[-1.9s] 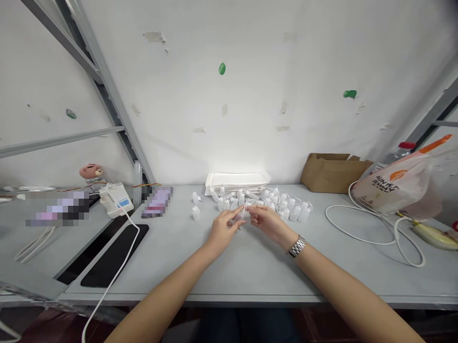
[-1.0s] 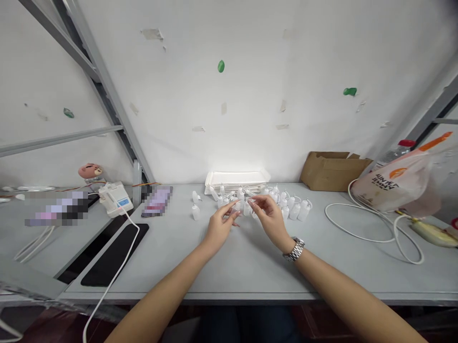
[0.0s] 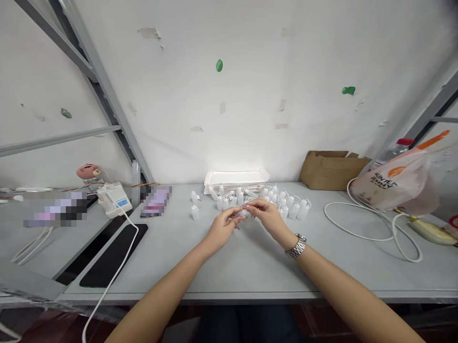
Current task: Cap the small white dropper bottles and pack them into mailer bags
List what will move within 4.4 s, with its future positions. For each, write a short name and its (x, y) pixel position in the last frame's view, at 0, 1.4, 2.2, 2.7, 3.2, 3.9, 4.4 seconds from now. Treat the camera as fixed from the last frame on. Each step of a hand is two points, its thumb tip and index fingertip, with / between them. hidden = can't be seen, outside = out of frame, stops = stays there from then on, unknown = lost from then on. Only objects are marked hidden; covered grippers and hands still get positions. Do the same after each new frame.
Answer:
thin white cap tether: (245, 210) (248, 211) (254, 222) (252, 220) (248, 214) (248, 224) hidden
left hand: (243, 217)/(246, 211) (240, 214)/(246, 216) (243, 215)/(248, 219) (242, 214)/(247, 214) (241, 212)/(243, 211) (243, 215)/(237, 207) (242, 215)/(231, 197)

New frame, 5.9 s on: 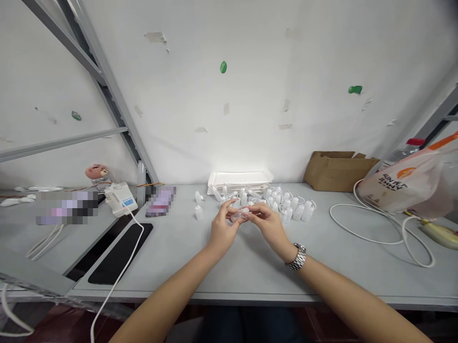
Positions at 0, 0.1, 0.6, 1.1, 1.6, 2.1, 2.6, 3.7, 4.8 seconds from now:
small white dropper bottle: (239, 214) (239, 214) (238, 215) (242, 215) (241, 216) (237, 213) (243, 271) (238, 257) (238, 210)
thin white cap tether: hidden hidden hidden hidden hidden (253, 211) (234, 301) (234, 284) (252, 214)
white needle-tip cap: hidden hidden hidden hidden hidden hidden (208, 193) (203, 189) (257, 196)
left hand: (244, 217)/(237, 200) (244, 218)/(236, 200) (243, 217)/(237, 199) (244, 217)/(236, 198) (245, 218)/(238, 200) (240, 215)/(243, 205) (234, 271)/(250, 266) (234, 263)/(248, 259) (245, 212)/(241, 206)
right hand: (246, 213)/(245, 210) (246, 213)/(245, 211) (248, 211)/(242, 207) (247, 214)/(243, 209) (245, 217)/(242, 212) (266, 195)/(254, 199) (212, 197)/(206, 194) (207, 188)/(200, 185) (260, 196)/(259, 195)

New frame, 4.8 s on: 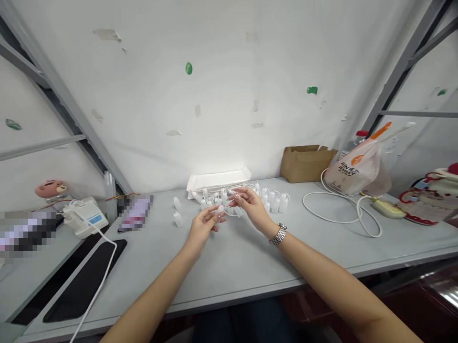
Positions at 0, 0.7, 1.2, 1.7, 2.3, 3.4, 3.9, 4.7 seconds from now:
small white dropper bottle: (217, 212) (222, 214) (223, 217) (222, 219) (219, 216) (215, 221) (223, 213) (224, 212)
thin white cap tether: (230, 213) hidden hidden (233, 226) hidden hidden (230, 204) (231, 204)
white needle-tip cap: (233, 195) (225, 206) (224, 211) (226, 213) (225, 211) hidden (228, 208) (229, 208)
left hand: (223, 213)/(220, 207) (227, 216)/(225, 210) (227, 217)/(224, 216) (225, 218)/(222, 206) (223, 219)/(222, 206) (221, 212)/(222, 215) (226, 217)/(222, 209) (224, 217)/(223, 209)
right hand: (236, 195)/(235, 194) (227, 205)/(224, 205) (225, 208)/(224, 210) (227, 213)/(226, 211) (224, 206)/(229, 212) (217, 227)/(214, 231) (231, 201)/(232, 207) (232, 201)/(233, 207)

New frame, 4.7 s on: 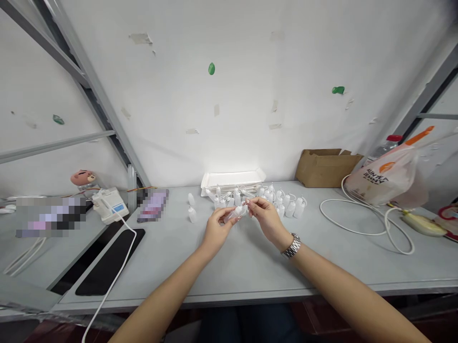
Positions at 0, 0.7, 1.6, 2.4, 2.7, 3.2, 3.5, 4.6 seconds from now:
small white dropper bottle: (238, 212) (239, 215) (238, 215) (251, 212) (246, 215) stops
left hand: (238, 217)/(237, 209) (238, 221)/(238, 213) (240, 220)/(239, 215) (222, 205)/(223, 201) (218, 203)/(219, 199) (213, 200)/(213, 195) (186, 189)/(183, 184) (189, 193)/(187, 192)
right hand: (248, 201)/(248, 207) (245, 204)/(246, 212) (244, 204)/(246, 210) (251, 199)/(250, 204) (247, 205)/(245, 207) (248, 202)/(246, 203) (246, 208)/(242, 206) (216, 226)/(214, 223)

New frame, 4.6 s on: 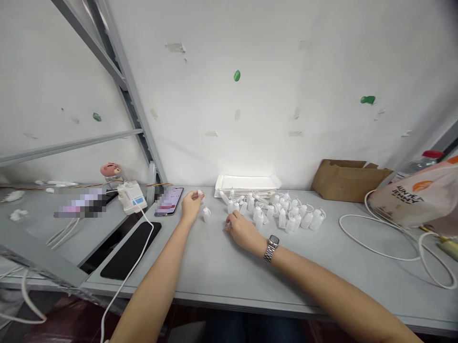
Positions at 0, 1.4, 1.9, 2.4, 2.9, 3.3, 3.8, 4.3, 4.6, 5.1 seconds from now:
small white dropper bottle: (199, 194) (238, 204) (235, 206) (238, 211) stops
thin white cap tether: (228, 224) (256, 211) (248, 208) (250, 210) (253, 212) (252, 213) (253, 218) (254, 220) (256, 225) (248, 219)
left hand: (204, 192)/(202, 192) (239, 206)/(236, 201) (240, 208)/(236, 197) (237, 206)/(240, 202) (240, 210)/(241, 200) (241, 211)/(241, 201) (240, 208)/(241, 196) (242, 210)/(242, 197) (243, 213)/(242, 198) (239, 207)/(241, 195)
right hand: (228, 228)/(227, 225) (250, 201)/(246, 200) (246, 207)/(241, 204) (243, 209)/(241, 206) (251, 202)/(246, 209) (248, 205)/(243, 205) (251, 203)/(245, 214) (248, 205)/(244, 204) (247, 206)/(243, 208) (246, 207)/(239, 201)

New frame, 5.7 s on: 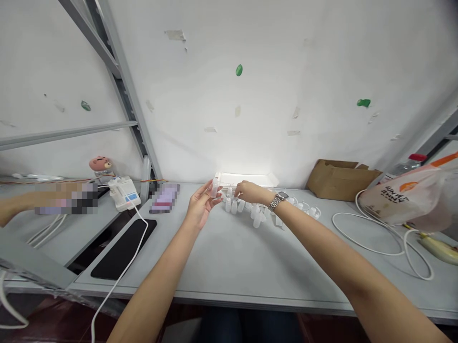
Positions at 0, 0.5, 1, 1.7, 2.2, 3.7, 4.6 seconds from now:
small white dropper bottle: (215, 188) (212, 186) (215, 188) (216, 186) (217, 189) (245, 211) (243, 214)
white needle-tip cap: hidden hidden hidden hidden (232, 190) (252, 202) (250, 206)
left hand: (215, 187)/(214, 180) (212, 185)/(211, 179) (214, 187)/(214, 181) (215, 188)/(215, 181) (216, 188)/(215, 182) (245, 210)/(247, 204) (245, 210)/(245, 204)
right hand: (241, 196)/(234, 200) (237, 201)/(232, 201) (240, 198)/(236, 201) (245, 199)/(241, 201) (243, 199)/(240, 200) (255, 201)/(253, 200) (252, 205)/(248, 202)

